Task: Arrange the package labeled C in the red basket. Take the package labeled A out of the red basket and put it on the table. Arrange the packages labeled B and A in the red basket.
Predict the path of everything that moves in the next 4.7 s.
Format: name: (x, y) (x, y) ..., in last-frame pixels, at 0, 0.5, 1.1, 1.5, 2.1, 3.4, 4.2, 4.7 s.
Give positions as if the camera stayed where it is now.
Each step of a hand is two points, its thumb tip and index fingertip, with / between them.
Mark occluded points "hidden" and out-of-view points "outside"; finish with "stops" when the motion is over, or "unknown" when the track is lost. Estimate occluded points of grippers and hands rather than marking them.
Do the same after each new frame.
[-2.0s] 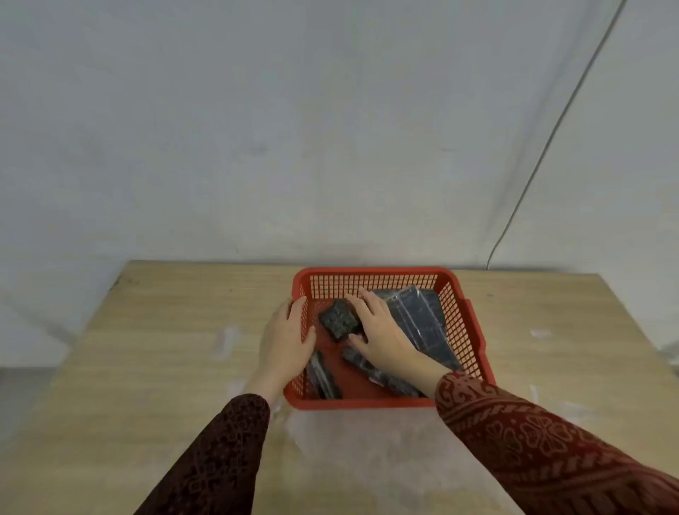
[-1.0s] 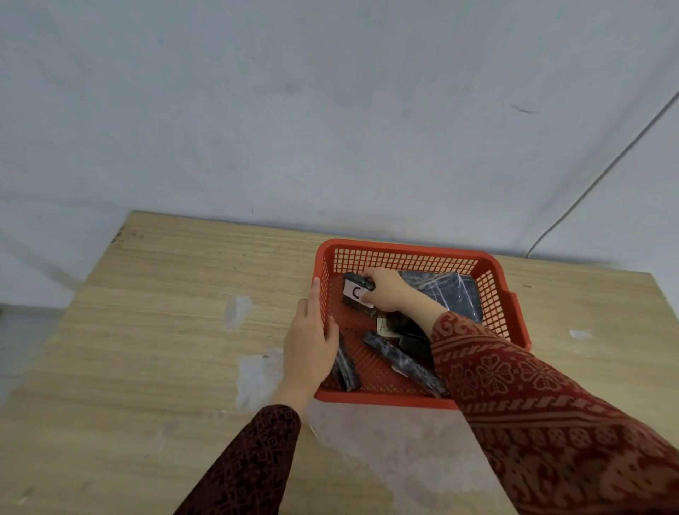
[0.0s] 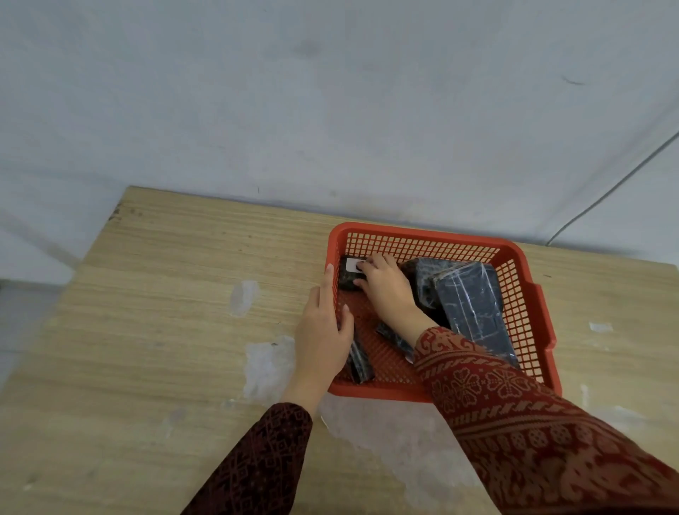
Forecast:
small flat black package with large C label: (360, 360) (354, 350) (382, 309) (360, 302) (365, 306) stops
long flat black package labeled A: (474, 313) (474, 313) (474, 313) (474, 313) (474, 313) (659, 421) (556, 476) (559, 478)
thin black package labeled B: (395, 340) (395, 340) (395, 340) (395, 340) (395, 340) (395, 340) (395, 340) (423, 357)
left hand: (347, 305)/(328, 261) (332, 296)/(329, 263) (338, 296)/(330, 262) (340, 301)/(328, 262) (341, 304)/(332, 271) (607, 382)/(599, 354) (503, 449)/(476, 434) (412, 390)/(398, 381)
right hand: (358, 279)/(362, 265) (348, 364)/(358, 326) (383, 313)/(384, 299) (374, 297)/(371, 283) (386, 313)/(387, 296) (667, 406)/(657, 376) (586, 444)/(584, 415) (453, 375)/(445, 366)

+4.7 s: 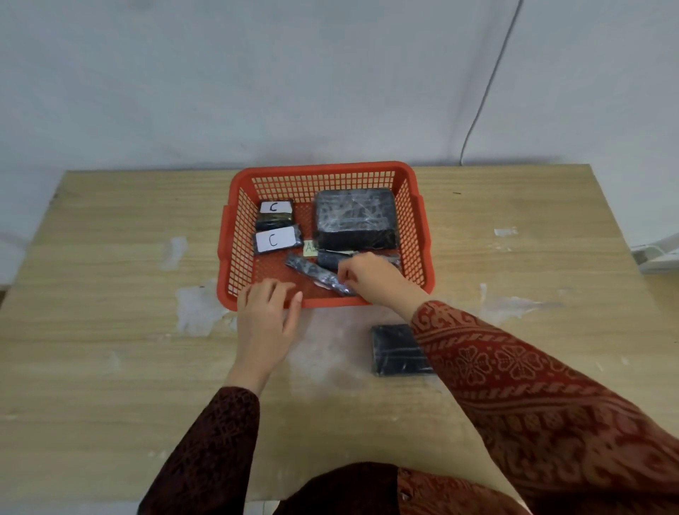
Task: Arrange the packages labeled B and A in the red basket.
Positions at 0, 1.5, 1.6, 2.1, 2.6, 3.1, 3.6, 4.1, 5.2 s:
thin black package labeled B: (319, 274) (282, 290) (278, 286) (287, 281) stops
small black package labeled A: (331, 259) (331, 259) (331, 259) (344, 258) (331, 251) (297, 261) (290, 262) (274, 260) (274, 260)
small narrow black package labeled A: (388, 260) (388, 260) (388, 260) (388, 260) (388, 260) (388, 260) (388, 260) (387, 261) (278, 269)
left hand: (294, 296)/(290, 294) (289, 304)/(290, 304) (293, 290)/(293, 290) (326, 265)/(333, 248) (320, 256)/(323, 245) (293, 265)/(293, 251) (280, 263)/(285, 247) (369, 263)/(381, 248) (282, 274)/(279, 263)
right hand: (347, 286)/(342, 280) (324, 291)/(317, 281) (339, 277)/(333, 265) (392, 271)/(405, 247) (392, 269)/(413, 243) (393, 270)/(404, 251) (392, 270)/(401, 254) (405, 270)/(434, 244) (409, 268)/(433, 245)

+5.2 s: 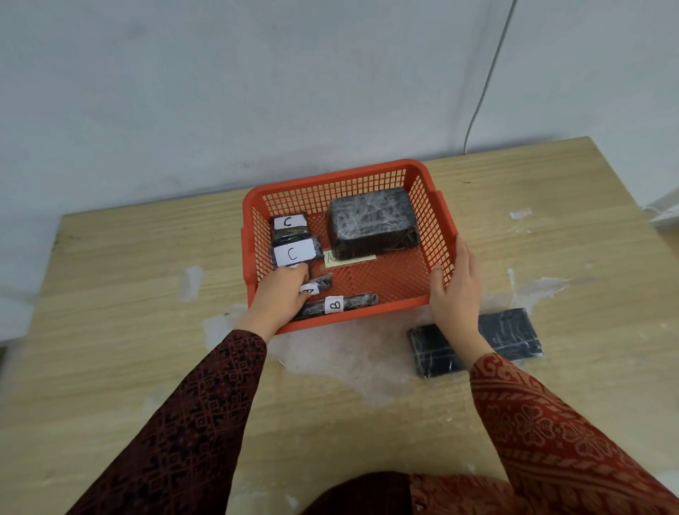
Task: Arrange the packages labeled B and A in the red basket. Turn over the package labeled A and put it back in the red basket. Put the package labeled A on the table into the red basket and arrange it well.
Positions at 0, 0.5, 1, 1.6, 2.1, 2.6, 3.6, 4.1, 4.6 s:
small narrow black package labeled A: (312, 287) (306, 286) (296, 289) stops
large black wrapped box labeled A: (372, 222) (372, 222) (370, 220) (358, 219) (367, 236) (364, 225) (367, 212) stops
left hand: (308, 290)/(303, 279) (297, 285)/(298, 277) (345, 244)/(333, 226) (333, 214)/(319, 201) (355, 224)/(349, 183) (348, 221)/(340, 205) (334, 223)/(327, 220) (339, 222)/(324, 220) (416, 339)/(415, 327)
right hand: (439, 265)/(459, 238) (437, 265)/(458, 240) (389, 242)/(407, 208) (384, 204)/(388, 197) (367, 206)/(364, 178) (380, 199)/(383, 171) (385, 214)/(415, 185) (395, 256)/(400, 227) (511, 372)/(511, 326)

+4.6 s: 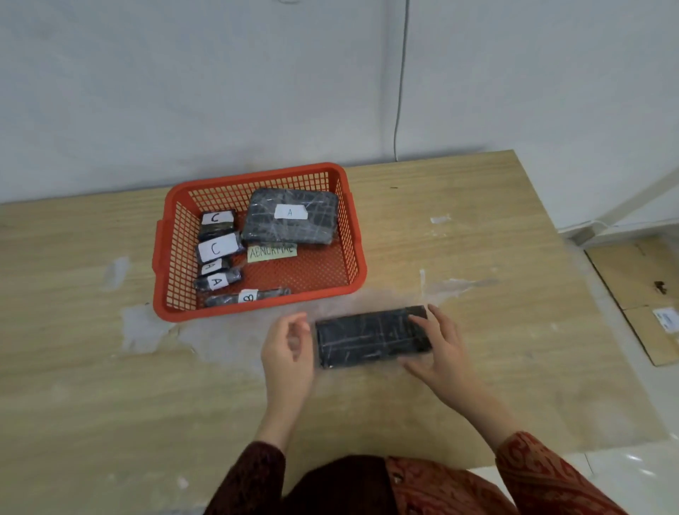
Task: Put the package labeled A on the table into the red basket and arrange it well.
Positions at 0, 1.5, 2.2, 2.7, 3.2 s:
long flat black package labeled A: (372, 337) (263, 257) (268, 252) stops
left hand: (307, 328)/(308, 317) (242, 253)/(233, 259) (267, 269)/(244, 263) (264, 269)/(239, 256) (265, 282)/(269, 272)
right hand: (402, 363)/(408, 320) (311, 258)/(332, 252) (307, 271)/(329, 239) (306, 262)/(320, 252) (294, 265)/(311, 275)

